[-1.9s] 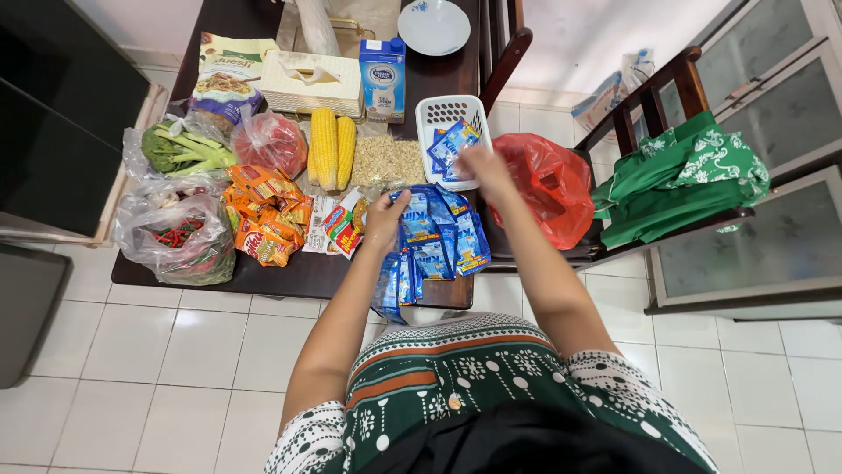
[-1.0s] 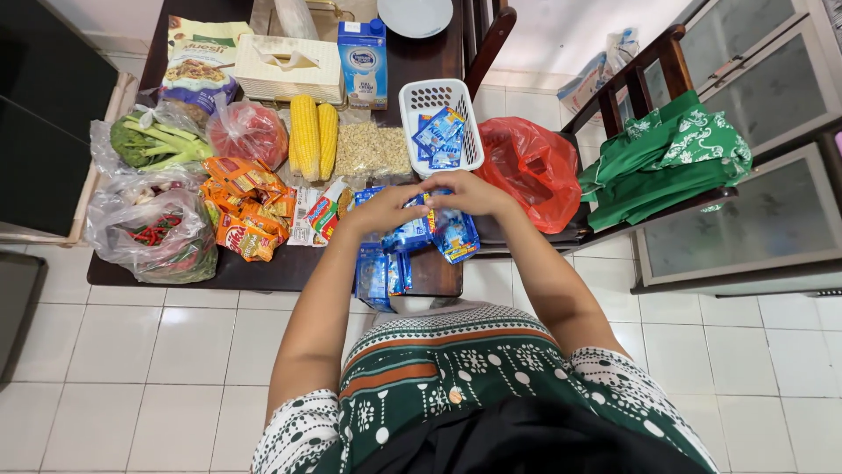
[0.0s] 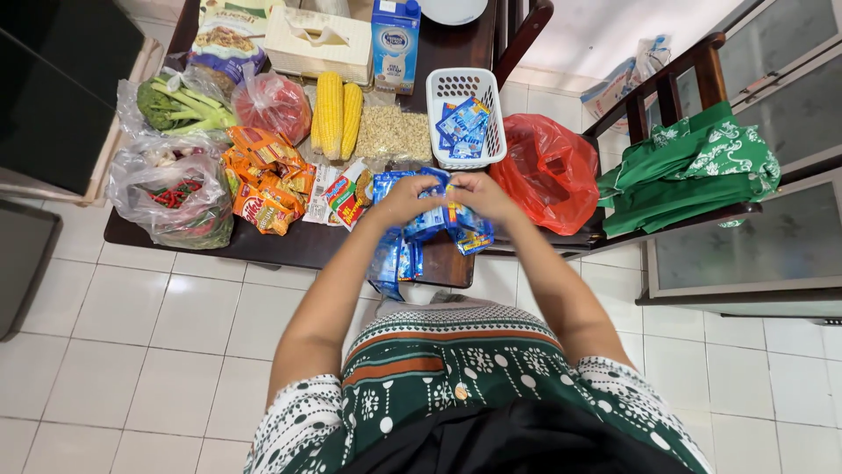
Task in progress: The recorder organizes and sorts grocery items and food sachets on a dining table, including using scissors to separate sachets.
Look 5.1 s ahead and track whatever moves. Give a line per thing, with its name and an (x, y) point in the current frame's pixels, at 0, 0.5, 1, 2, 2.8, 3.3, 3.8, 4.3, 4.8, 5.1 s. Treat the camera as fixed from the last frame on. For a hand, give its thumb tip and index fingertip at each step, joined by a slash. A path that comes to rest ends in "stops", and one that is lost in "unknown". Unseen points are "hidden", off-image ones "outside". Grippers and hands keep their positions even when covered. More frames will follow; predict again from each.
strip of blue detergent sachets: (425, 219) (431, 216) (430, 217) (425, 219) (427, 213) (411, 197) (419, 196) (431, 199) (424, 223) (423, 215)
blue detergent sachet: (463, 216) (473, 217) (467, 213) (471, 213) (462, 211) (495, 137) (463, 137) stops
blue detergent sachet: hidden hidden hidden hidden hidden hidden hidden (458, 174) (463, 220) (457, 211)
left hand: (445, 203)/(442, 197) (452, 202)/(444, 206) (444, 194)/(439, 191) (447, 217)/(439, 212) (437, 191)/(432, 191) (379, 168)/(381, 176) (420, 174)/(419, 170) (431, 186)/(434, 188) (437, 214)/(421, 204) (437, 196)/(434, 194)
right hand: (451, 182)/(449, 189) (455, 209)/(459, 210) (450, 187)/(453, 191) (450, 204)/(453, 203) (443, 197)/(444, 197) (518, 115)/(511, 114) (427, 187)/(422, 181) (472, 176)/(483, 155) (441, 205)/(439, 203) (439, 194)/(440, 196)

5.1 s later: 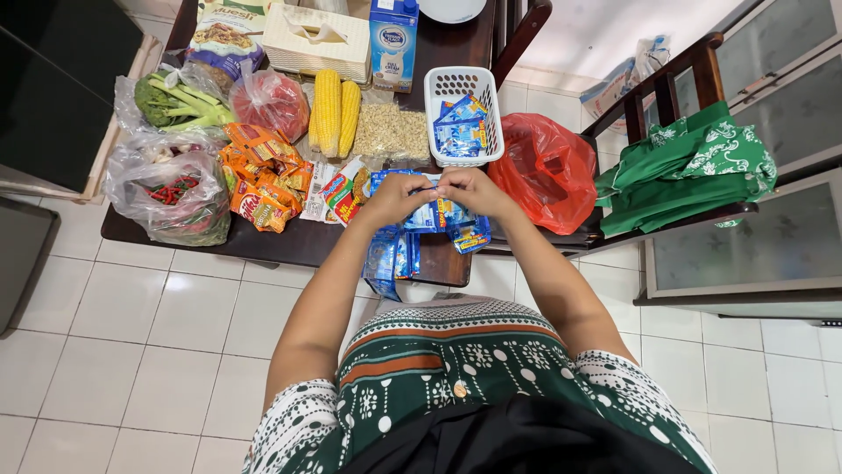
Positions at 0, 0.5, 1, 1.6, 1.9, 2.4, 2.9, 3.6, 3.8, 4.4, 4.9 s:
blue detergent sachet: (455, 212) (462, 218) (475, 221) (469, 218) (485, 219) (478, 217) (479, 214) (465, 212) (460, 215) (467, 218) (484, 131)
left hand: (435, 197)/(432, 195) (438, 198)/(434, 194) (442, 217)/(433, 216) (443, 198)/(440, 199) (443, 231)/(445, 217) (445, 210)/(450, 203) (442, 229)/(443, 211) (438, 195)/(434, 193) (434, 194)/(424, 191) (437, 213)/(425, 208) (415, 185)/(414, 191)
right hand: (438, 195)/(439, 197) (443, 188)/(445, 192) (446, 220)/(454, 217) (448, 200)/(452, 202) (455, 232)/(456, 221) (451, 211)/(446, 208) (452, 221)/(454, 211) (443, 198)/(444, 196) (437, 199)/(440, 198) (442, 213)/(449, 213) (508, 109)/(505, 117)

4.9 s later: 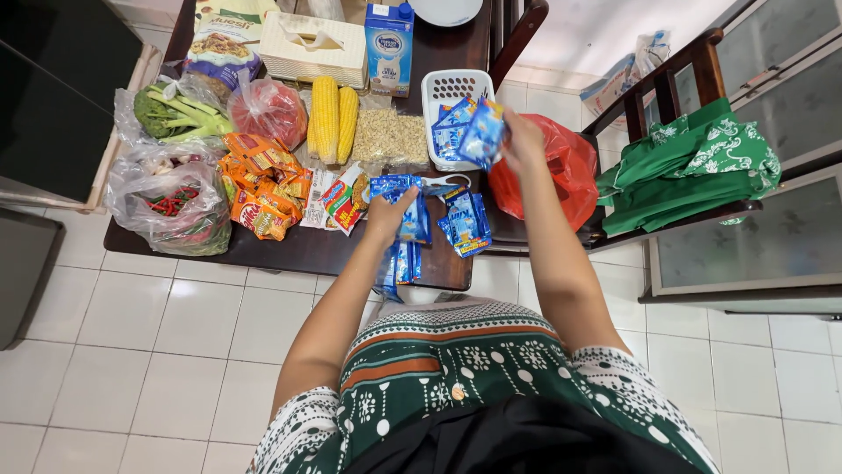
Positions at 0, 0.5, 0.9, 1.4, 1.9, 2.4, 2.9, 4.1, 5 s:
strip of blue detergent sachets: (413, 216) (423, 196) (430, 199) (428, 225) stops
blue detergent sachet: (483, 134) (457, 138) stops
blue detergent sachet: hidden hidden (460, 161) (457, 219) (458, 221) (462, 227) stops
left hand: (415, 191)/(414, 197) (409, 161)/(430, 163) (431, 195)/(430, 189) (441, 212)/(433, 204) (438, 205)/(435, 206) (441, 218)/(437, 210) (443, 218)/(435, 219) (443, 218)/(441, 215) (441, 237)/(441, 228)
right hand: (508, 111)/(504, 119) (433, 200)/(426, 193) (461, 177)/(474, 158) (440, 208)/(439, 201) (441, 203)/(439, 207) (446, 206)/(444, 202) (446, 217)/(449, 217) (447, 218)/(448, 217) (449, 239)/(445, 235)

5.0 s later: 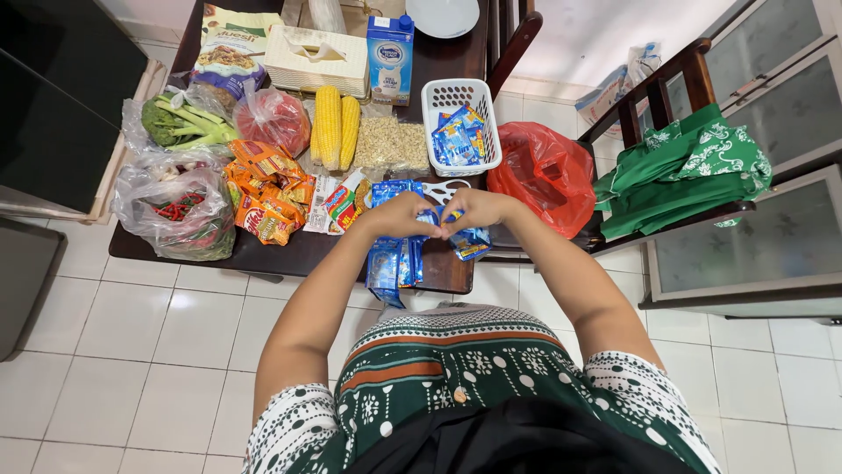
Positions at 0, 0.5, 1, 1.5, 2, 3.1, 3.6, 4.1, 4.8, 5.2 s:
strip of blue detergent sachets: (424, 221) (420, 213) (422, 209) (415, 197) (418, 191) (431, 229) (435, 230) (431, 239) stops
blue detergent sachet: (463, 224) (456, 212) (470, 201) (464, 142) stops
blue detergent sachet: hidden hidden hidden hidden (408, 169) (453, 223) (447, 225) (474, 229) (463, 222) (472, 221)
left hand: (438, 237)/(438, 228) (431, 198)/(427, 196) (416, 189)/(408, 188) (396, 177)/(401, 176) (367, 157)/(399, 152) (427, 209)/(419, 211) (431, 193)/(424, 195) (439, 228)/(435, 223) (438, 215)/(438, 209) (444, 230)/(439, 228)
right hand: (446, 239)/(442, 236) (437, 201)/(437, 200) (455, 174)/(460, 179) (489, 127)/(501, 125) (429, 187)/(432, 189) (433, 206)/(435, 209) (439, 190)/(435, 195) (446, 227)/(454, 223) (443, 216)/(448, 215) (453, 230)/(458, 225)

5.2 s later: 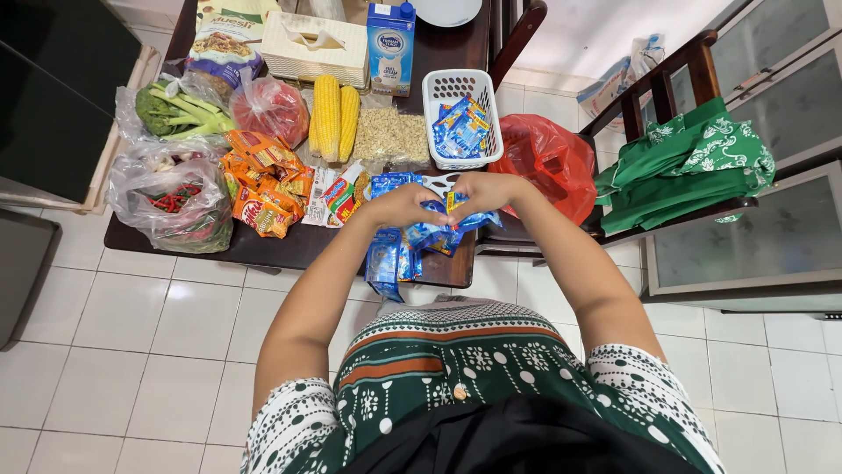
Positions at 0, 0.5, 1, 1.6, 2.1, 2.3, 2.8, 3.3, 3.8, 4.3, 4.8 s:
strip of blue detergent sachets: (429, 232) (436, 228) (436, 241) (439, 233) (438, 235) (436, 238) (441, 229) (437, 237) (429, 220) (419, 208) (435, 196)
blue detergent sachet: (474, 216) (458, 208) (475, 210) (464, 204) (465, 206) (473, 211) (464, 196) (474, 208) (472, 192) (476, 114) (459, 124)
left hand: (446, 225)/(440, 223) (435, 200)/(440, 199) (437, 224)/(430, 218) (439, 205)/(441, 201) (437, 209)/(436, 204) (438, 228)/(435, 216) (439, 198)/(438, 195) (440, 223)/(435, 214) (411, 172)/(407, 183) (385, 156)/(401, 156) (392, 165)/(416, 167)
right hand: (454, 225)/(460, 219) (441, 202)/(439, 200) (451, 225)/(458, 214) (443, 205)/(445, 204) (444, 207)/(447, 206) (453, 224)/(455, 214) (444, 190)/(444, 176) (453, 223)/(455, 211) (453, 173)/(456, 172) (509, 95)/(512, 96) (435, 170)/(431, 161)

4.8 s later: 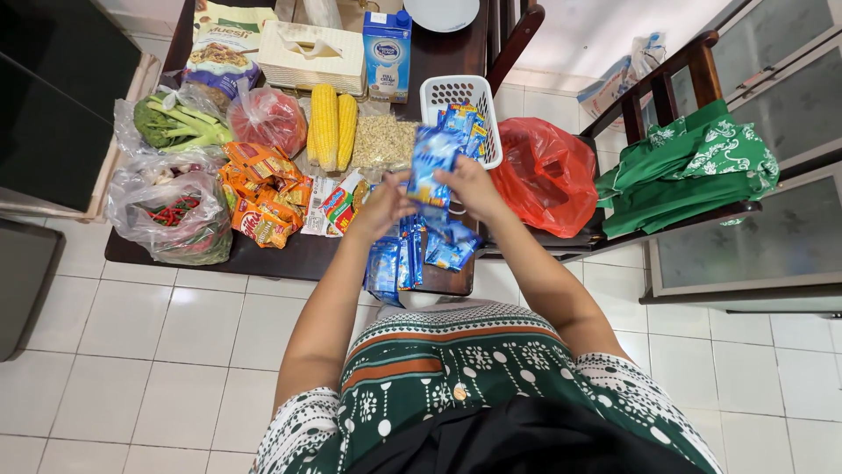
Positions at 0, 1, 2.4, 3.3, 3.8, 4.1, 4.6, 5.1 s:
strip of blue detergent sachets: (434, 204) (430, 225) (432, 228) (425, 233) stops
left hand: (390, 174)/(415, 175) (433, 200)/(430, 196) (437, 199)/(437, 200) (440, 211)/(437, 211) (442, 238)/(433, 217) (442, 226)/(431, 222) (436, 209)/(433, 206) (440, 226)/(434, 220)
right hand: (434, 179)/(430, 169) (439, 196)/(440, 198) (440, 201)/(445, 206) (445, 220)/(450, 220) (450, 234)/(455, 217) (449, 226)/(457, 219) (444, 207)/(449, 205) (446, 228)/(452, 220)

